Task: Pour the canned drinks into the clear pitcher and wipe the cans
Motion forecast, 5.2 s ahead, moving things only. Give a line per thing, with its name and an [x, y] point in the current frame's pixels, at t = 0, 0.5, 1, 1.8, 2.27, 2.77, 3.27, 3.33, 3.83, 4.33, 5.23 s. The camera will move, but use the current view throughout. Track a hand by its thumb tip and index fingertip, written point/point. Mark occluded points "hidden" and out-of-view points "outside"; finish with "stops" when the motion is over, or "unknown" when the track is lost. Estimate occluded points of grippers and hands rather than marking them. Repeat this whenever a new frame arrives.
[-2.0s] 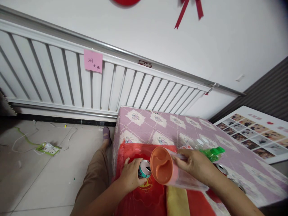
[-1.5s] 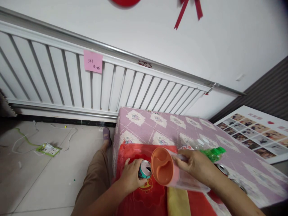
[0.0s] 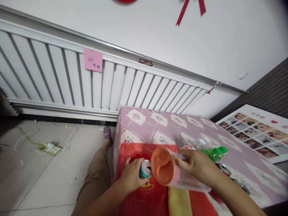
clear pitcher with orange lid: [177, 171] [177, 171] [178, 171] [178, 171] [177, 171] [177, 171] [177, 171] [177, 171] [178, 172] [187, 162] [169, 145]
right hand: [175, 157]/[186, 165] [176, 157]/[186, 165] [176, 158]/[187, 165] [176, 158]/[186, 165] [176, 157]/[186, 165] [176, 159]/[185, 165] [176, 158]/[186, 165] [176, 159]/[186, 165] [178, 158]/[187, 165] [202, 145]/[204, 155] [186, 147]/[179, 150]

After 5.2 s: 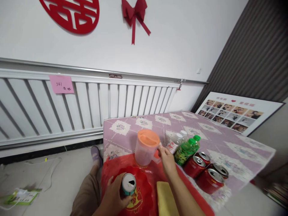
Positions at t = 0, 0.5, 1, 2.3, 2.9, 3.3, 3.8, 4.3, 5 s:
folded yellow cloth: [166, 200] [168, 206] [170, 208] [144, 209] [145, 206] [145, 205] [146, 209] [148, 208] [146, 205]
left hand: [125, 197]/[127, 175] [125, 196]/[126, 176] [126, 196]/[126, 176] [123, 196]/[127, 177] [127, 194]/[123, 173] [123, 193]/[126, 171] [124, 193]/[126, 169] stops
right hand: [160, 146]/[157, 150] [170, 198]/[175, 188] [170, 202]/[173, 190] [146, 200]/[144, 182] [147, 198]/[146, 180] [148, 196]/[147, 178] [147, 198]/[145, 181] [150, 198]/[147, 181] [149, 195]/[147, 178]

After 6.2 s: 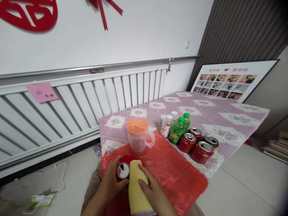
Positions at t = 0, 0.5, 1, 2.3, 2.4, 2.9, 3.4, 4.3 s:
folded yellow cloth: [140, 188] [140, 187] [140, 186] [142, 191] [143, 188] [142, 190] [158, 181] [164, 181]
right hand: [141, 179]/[139, 165] [141, 177]/[140, 164] [141, 177]/[140, 163] [142, 180]/[140, 166] [143, 178]/[142, 165] [142, 180]/[141, 167] [159, 173]/[160, 160] [166, 177]/[165, 164]

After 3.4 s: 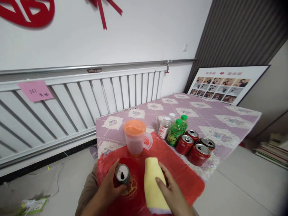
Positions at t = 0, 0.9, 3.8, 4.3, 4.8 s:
teal drink can: [122, 176] [122, 176] [185, 161] stops
folded yellow cloth: [155, 185] [161, 185] [152, 183] stops
right hand: [156, 176]/[157, 162] [163, 180]/[162, 167] [189, 176]/[200, 169] [149, 172]/[148, 151] [156, 159]/[151, 138]

